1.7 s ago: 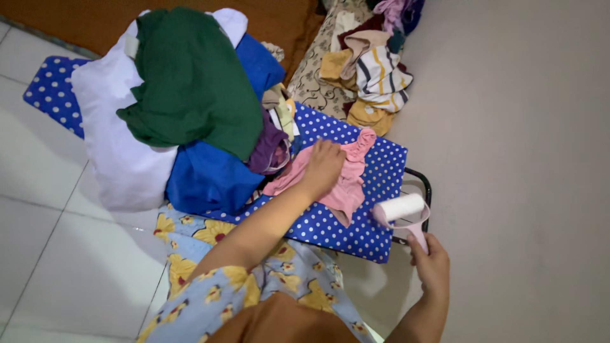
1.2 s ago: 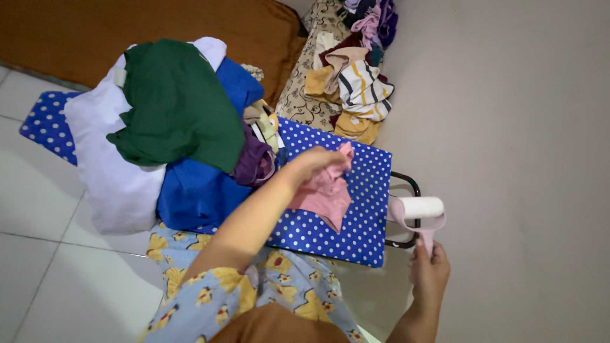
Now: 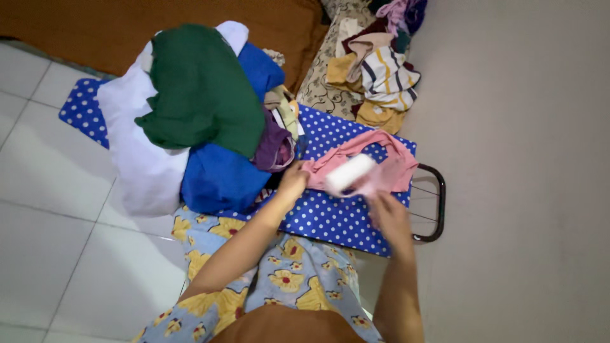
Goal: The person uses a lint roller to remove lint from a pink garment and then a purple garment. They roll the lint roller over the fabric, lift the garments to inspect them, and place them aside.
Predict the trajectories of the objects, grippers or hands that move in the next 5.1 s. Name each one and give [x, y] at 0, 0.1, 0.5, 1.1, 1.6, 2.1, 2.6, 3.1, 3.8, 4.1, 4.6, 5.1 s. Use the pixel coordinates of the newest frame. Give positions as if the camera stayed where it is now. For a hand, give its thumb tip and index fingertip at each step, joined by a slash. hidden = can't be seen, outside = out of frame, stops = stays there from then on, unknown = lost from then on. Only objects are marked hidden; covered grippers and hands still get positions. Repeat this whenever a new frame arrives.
pink lint roller: [355, 180] [331, 179] [406, 204] [350, 179] [432, 171] [432, 181] [443, 179] [415, 166] [365, 180] [370, 204] [359, 191] [412, 213]
pink underwear: [374, 167] [364, 168] [354, 172] [334, 163] [347, 168] [355, 163] [338, 183] [344, 195] [329, 192] [332, 191] [326, 190] [334, 190]
left hand: [306, 175]/[311, 166] [301, 170]/[308, 167] [295, 160]/[299, 164] [320, 199]/[323, 181] [333, 184]/[333, 175] [354, 167]/[355, 165] [362, 177]/[365, 178] [338, 164]/[337, 167] [334, 209]/[333, 169] [325, 207]/[325, 163] [310, 177]/[313, 164] [307, 179]/[312, 165]
right hand: [372, 196]/[367, 198] [351, 191]/[351, 190] [424, 210]/[431, 214] [368, 179]/[369, 176] [452, 180]/[449, 192] [442, 199]/[436, 202] [413, 199]/[417, 192] [390, 197]/[400, 180] [382, 194]/[372, 194] [385, 211]/[386, 218] [372, 197]/[375, 196] [419, 216]/[431, 219]

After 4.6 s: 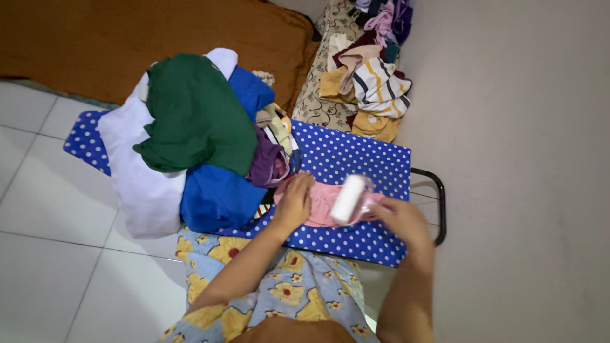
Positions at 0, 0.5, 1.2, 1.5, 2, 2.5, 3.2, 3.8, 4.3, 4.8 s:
pink lint roller: [354, 202] [413, 220] [379, 214] [375, 202] [374, 220] [378, 175] [367, 180] stops
pink underwear: [326, 204] [334, 204] [331, 202] [331, 201] [333, 204] [331, 197] [348, 201] [339, 189] [572, 232] outside
left hand: [309, 192]/[312, 180] [307, 195]/[311, 181] [327, 217]/[320, 178] [321, 206]/[312, 173] [327, 221]/[321, 182] [310, 194]/[317, 186] [336, 198]/[349, 196] [311, 177]/[313, 162] [299, 171]/[304, 167] [277, 167]/[281, 165]
right hand: [372, 207]/[375, 206] [423, 224]/[436, 225] [392, 218]/[399, 224] [388, 209]/[395, 209] [386, 224]/[394, 230] [382, 193]/[375, 198] [353, 191]/[340, 185] [362, 181]/[344, 172] [496, 48]/[542, 18] [357, 147]/[358, 133]

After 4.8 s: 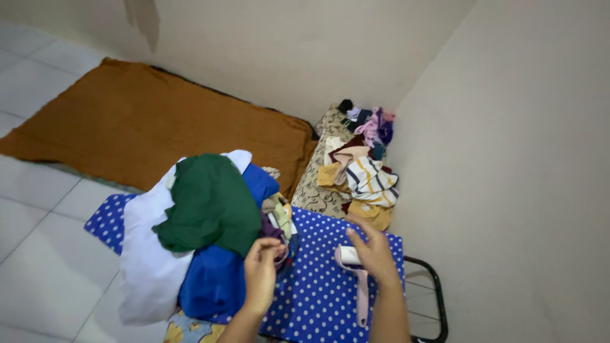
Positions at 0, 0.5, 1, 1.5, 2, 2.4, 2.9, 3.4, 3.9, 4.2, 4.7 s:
pink lint roller: [356, 266] [356, 266] [356, 266] [361, 260] [362, 256] [364, 259] [361, 256] [374, 254] [362, 260] [364, 263] [377, 267]
purple underwear: [272, 232] [272, 232] [272, 232] [272, 232] [272, 232] [272, 232] [284, 239] [349, 261] [322, 306] [328, 280] [347, 266]
dark green garment: [210, 205] [210, 205] [210, 205] [213, 187] [195, 197] [205, 206] stops
left hand: [275, 246]/[279, 244] [294, 242]/[297, 234] [233, 227]/[215, 209] [194, 189]/[192, 182] [264, 193]/[263, 181] [280, 210]/[281, 200] [283, 213]/[280, 211] [333, 217]/[333, 208] [332, 287]/[331, 268] [328, 281]/[326, 272] [335, 233]/[337, 234]
right hand: [350, 230]/[350, 217] [333, 254]/[331, 243] [335, 258]/[333, 247] [355, 285]/[381, 269] [347, 280]/[371, 267] [352, 276]/[370, 269] [351, 279]/[366, 271] [350, 281]/[364, 273] [353, 282]/[364, 278] [354, 287]/[365, 282] [353, 295]/[368, 292]

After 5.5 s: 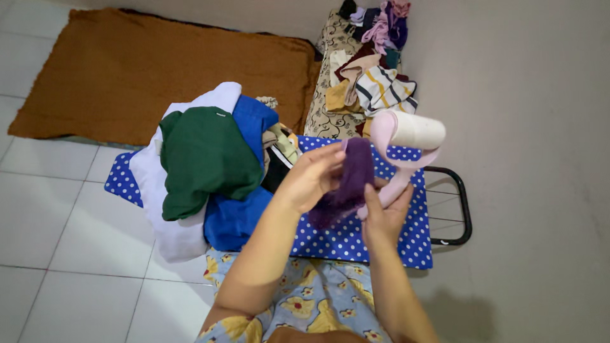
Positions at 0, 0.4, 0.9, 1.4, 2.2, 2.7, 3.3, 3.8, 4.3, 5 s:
pink lint roller: [405, 152] [454, 142] [501, 141] [410, 169] [401, 180] [491, 179] [512, 143] [442, 152] [433, 180] [440, 203]
purple underwear: [351, 181] [349, 197] [366, 193] [345, 186] [348, 189] [358, 197] [373, 146] [351, 202] [342, 204] [332, 203]
left hand: [341, 155]/[352, 148] [324, 189]/[335, 162] [301, 191]/[313, 174] [329, 214]/[328, 205] [339, 221]/[343, 208] [291, 182]/[292, 167] [321, 147]/[323, 135] [328, 153]/[319, 144] [344, 232]/[338, 227] [378, 192]/[381, 188]
right hand: [367, 187]/[393, 174] [408, 176]/[436, 167] [443, 178]/[480, 172] [383, 195]/[398, 194] [370, 213]/[390, 210] [435, 215]/[462, 211] [460, 177]/[485, 179] [420, 180]/[433, 176] [400, 202]/[414, 199] [392, 218]/[413, 218]

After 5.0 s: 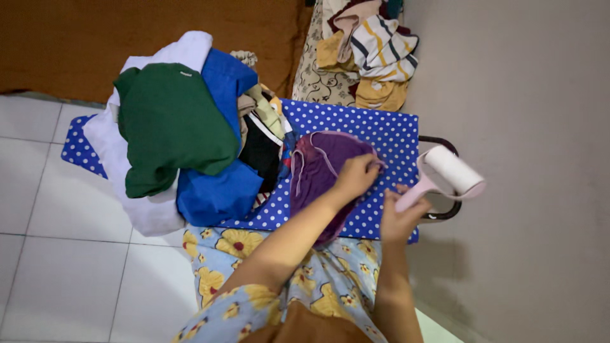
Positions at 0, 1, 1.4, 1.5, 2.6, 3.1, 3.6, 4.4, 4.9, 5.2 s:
pink lint roller: [441, 179] [489, 136] [420, 187] [397, 176] [343, 134] [345, 161] [345, 133] [349, 168] [350, 140] [357, 190]
purple underwear: [326, 176] [357, 118] [341, 148] [337, 146] [353, 156] [356, 154] [340, 138] [349, 169] [346, 143] [351, 188]
left hand: [376, 166]/[379, 160] [297, 69]/[296, 61] [287, 177]/[288, 165] [302, 180]/[304, 171] [320, 185]/[319, 164] [312, 178]/[311, 166] stops
right hand: [389, 193]/[412, 193] [417, 162]/[444, 159] [395, 203]/[397, 205] [390, 199]/[381, 202] [343, 148]/[336, 154] [350, 181]/[343, 184] [346, 143]/[340, 151] [355, 188]/[347, 194] [354, 155]/[346, 162] [362, 211]/[355, 218]

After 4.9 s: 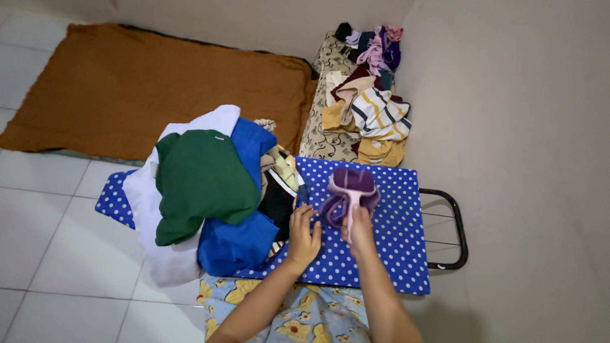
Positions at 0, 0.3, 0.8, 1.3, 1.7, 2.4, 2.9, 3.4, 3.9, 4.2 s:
pink lint roller: [353, 191] [361, 239] [352, 189] [356, 235] [344, 186] [406, 184] [424, 191] [444, 199] [421, 182] [404, 182]
purple underwear: [350, 194] [355, 237] [349, 193] [352, 230] [339, 189] [361, 198] [309, 238] [350, 189] [340, 227] [343, 244]
left hand: [318, 223]/[315, 211] [318, 224]/[315, 212] [318, 223]/[316, 212] [318, 224]/[315, 212] [319, 226]/[316, 213] [301, 223]/[304, 215] [284, 211]/[286, 208] [339, 176]/[354, 158] [338, 192]/[328, 169] [353, 236]/[359, 215]
right hand: [357, 205]/[349, 212] [367, 260]/[360, 267] [356, 200]/[351, 209] [366, 252]/[359, 260] [350, 199]/[346, 206] [422, 211]/[407, 216] [438, 218]/[422, 218] [400, 219]/[416, 211] [373, 220]/[388, 213] [367, 229]/[381, 220]

